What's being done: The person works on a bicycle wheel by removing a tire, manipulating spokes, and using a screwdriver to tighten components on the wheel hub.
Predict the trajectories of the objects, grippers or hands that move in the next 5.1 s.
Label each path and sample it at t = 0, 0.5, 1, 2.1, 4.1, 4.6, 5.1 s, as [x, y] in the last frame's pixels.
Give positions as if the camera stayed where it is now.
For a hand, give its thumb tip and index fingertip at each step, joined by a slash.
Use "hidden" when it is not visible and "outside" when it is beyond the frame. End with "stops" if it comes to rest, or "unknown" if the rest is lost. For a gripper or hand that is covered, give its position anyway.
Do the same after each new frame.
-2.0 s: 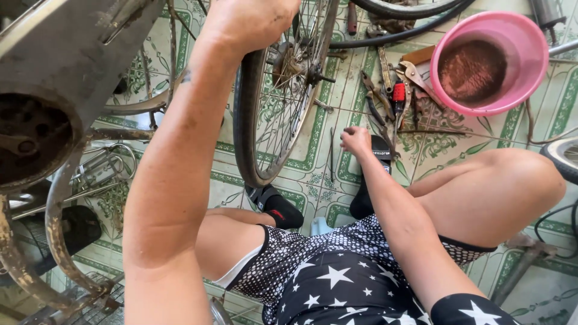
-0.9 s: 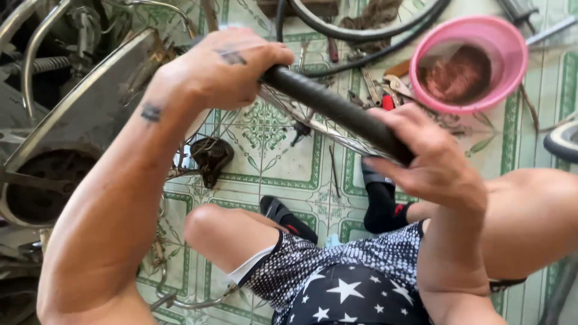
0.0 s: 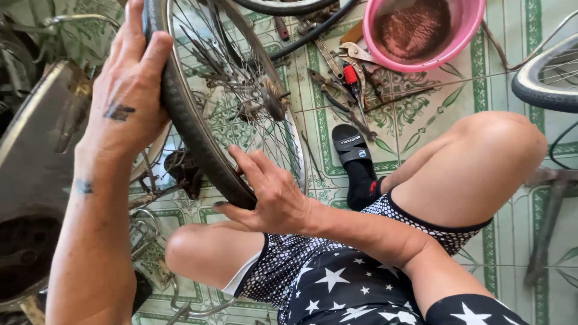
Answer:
bicycle wheel with drum hub: [239, 99] [237, 128] [271, 112] [207, 97] [203, 134] [219, 137] [235, 140]
right hand: [221, 208]/[234, 144] [239, 178]/[253, 111] [249, 177]/[261, 122] [291, 68]/[298, 53] [220, 77]/[216, 81] unknown

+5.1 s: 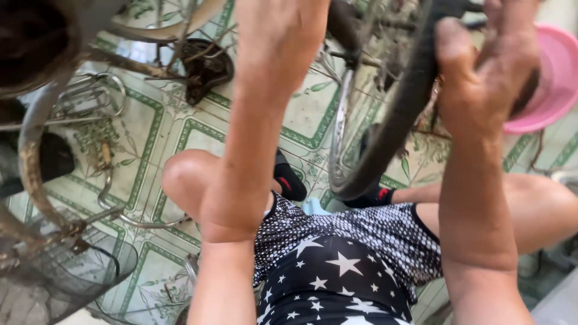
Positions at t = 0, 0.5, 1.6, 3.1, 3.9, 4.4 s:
bicycle wheel with drum hub: [393, 77] [413, 74] [406, 67] [310, 28] [306, 29] [303, 27]
yellow and black handled pliers: hidden [337, 100] [343, 92] [306, 82] stops
left hand: outside/[325, 18] [347, 109]/[342, 107] [352, 102]/[342, 100] [323, 93]/[311, 72] [323, 92]/[308, 69] [320, 92]/[306, 69]
right hand: [449, 33]/outside [492, 45]/outside [469, 51]/[504, 0] [406, 84]/[417, 84] [394, 112]/[398, 113] [386, 118]/[388, 123]

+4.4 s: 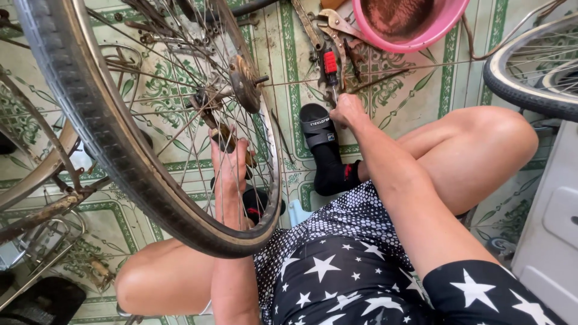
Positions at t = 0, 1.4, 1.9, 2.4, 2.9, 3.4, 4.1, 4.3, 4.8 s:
bicycle wheel with drum hub: [194, 95] [185, 103] [183, 103] [188, 110] [191, 105] [202, 97] [204, 93] [248, 102] [306, 80]
yellow and black handled pliers: [225, 137] [225, 141] [225, 141] [221, 140] [225, 141] [228, 131] [230, 133] [243, 130] [276, 123]
red-handled screwdriver: [331, 64] hidden hidden [327, 104] [341, 107] stops
long silver open-end wrench: hidden hidden hidden hidden hidden hidden [341, 114] [317, 97] hidden
left hand: [244, 141]/[223, 125] [244, 146]/[229, 131] [244, 146]/[230, 131] [242, 146]/[226, 130] [244, 145]/[226, 128] [247, 139]/[233, 125] [251, 140]/[240, 127] [267, 139]/[246, 125] [291, 137]/[263, 117]
right hand: [336, 112]/[342, 115] [320, 80]/[334, 65] [324, 81]/[336, 72] [324, 83]/[333, 74] [323, 79]/[324, 78] [319, 87]/[319, 83] [321, 110]/[321, 108] [318, 97]/[319, 89] [329, 100]/[320, 104]

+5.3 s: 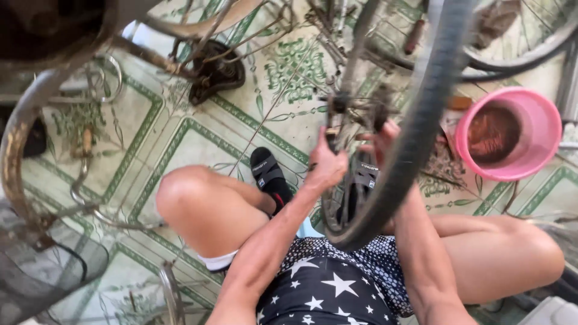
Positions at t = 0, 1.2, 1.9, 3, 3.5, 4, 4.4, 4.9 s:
bicycle wheel with drum hub: [393, 104] [274, 78] [293, 76] [306, 80] [288, 71] [279, 72] [271, 71] [287, 71]
yellow and black handled pliers: [332, 134] [289, 135] [295, 123] [304, 119] [293, 126] [294, 129] [288, 130] [299, 125]
long silver open-end wrench: hidden [360, 108] [410, 127] [420, 114] [424, 117] [381, 130] [358, 134] [406, 98]
left hand: [341, 148]/[321, 126] [302, 143]/[296, 129] [309, 134]/[301, 122] [316, 131]/[306, 114] [306, 132]/[298, 121] [305, 135]/[302, 127] [299, 137]/[294, 128] [310, 132]/[303, 119]
right hand: [385, 125]/[372, 118] [344, 127]/[340, 123] [368, 144]/[368, 134] [372, 138]/[374, 135] [380, 135]/[377, 128] [349, 140]/[343, 129] [335, 149]/[331, 145] [385, 115]/[386, 114]

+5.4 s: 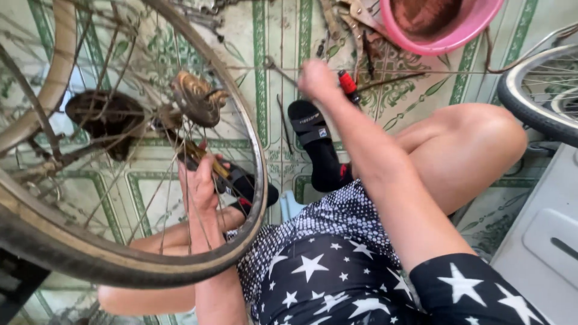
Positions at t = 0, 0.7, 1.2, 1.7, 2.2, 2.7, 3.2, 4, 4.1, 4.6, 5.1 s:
bicycle wheel with drum hub: [149, 113] [154, 116] [159, 108] [140, 109] [134, 109] [132, 114] [126, 116] [122, 124] [121, 123] [108, 127] [109, 127]
yellow and black handled pliers: [196, 157] [200, 154] [206, 147] [195, 152] [191, 155] [196, 152] [206, 154] [203, 157] [204, 157] [199, 163] [197, 161]
short dark open-end wrench: hidden [321, 100] [286, 101] [270, 87] [311, 96] [327, 103] stops
black rubber inner tube: [260, 4] [260, 4] [260, 4] [260, 4] [260, 4] [260, 4] [260, 4] [260, 4] outside outside outside
left hand: [210, 156]/[198, 143] [214, 155]/[202, 142] [221, 150]/[208, 138] [210, 152]/[200, 139] [207, 154]/[199, 142] [211, 155]/[202, 140] [217, 151]/[212, 141] [214, 156]/[219, 155] [214, 157]/[222, 157] [207, 165]/[218, 163] [207, 158]/[212, 153]
right hand: [306, 78]/[306, 71] [333, 107]/[333, 103] [282, 106]/[281, 97] [278, 93]/[275, 88] [316, 107]/[321, 101] outside [338, 21]/[352, 9] [304, 19]/[314, 13] [280, 14]/[286, 4] outside outside

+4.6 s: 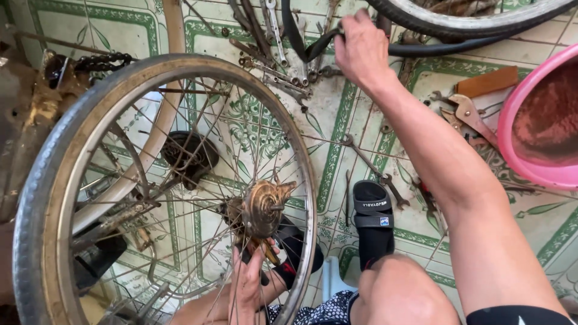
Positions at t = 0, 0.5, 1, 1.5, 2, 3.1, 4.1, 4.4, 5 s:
bicycle wheel with drum hub: [185, 208] [186, 210] [187, 213] [189, 211] [195, 218] [208, 207] [211, 207] [207, 210] [217, 200]
yellow and black handled pliers: [254, 246] [252, 246] [254, 249] [252, 246] [253, 250] [249, 252] [252, 257] [251, 257] [257, 243]
red-handled screwdriver: [423, 190] [423, 190] [423, 190] [423, 190] [423, 190] [423, 190] [423, 174] [425, 182] [425, 182]
flat rusty open-end wrench: [430, 204] [430, 204] [430, 204] [430, 204] [430, 204] [430, 204] [430, 204] [428, 196] [412, 215]
black rubber inner tube: [370, 45] [347, 18] [386, 57] [386, 57] [377, 58] hidden hidden hidden hidden
long combination wrench: [326, 25] [326, 25] [321, 63] [333, 105] stops
small gray open-end wrench: hidden [324, 74] [324, 74] [363, 102] [368, 112] stops
left hand: [260, 249]/[271, 246] [261, 245]/[266, 236] [263, 247]/[265, 237] [261, 246]/[265, 237] [260, 248]/[265, 241] [262, 253]/[260, 238] [264, 255]/[257, 237] [262, 256]/[256, 238] [268, 243]/[268, 224]
right hand: [341, 39]/[346, 32] [331, 46]/[331, 31] [319, 110]/[317, 97] [348, 98]/[349, 86] [346, 77]/[352, 49] [446, 126]/[446, 120] [444, 193]/[451, 188] [425, 207]/[435, 194] [413, 231]/[413, 223]

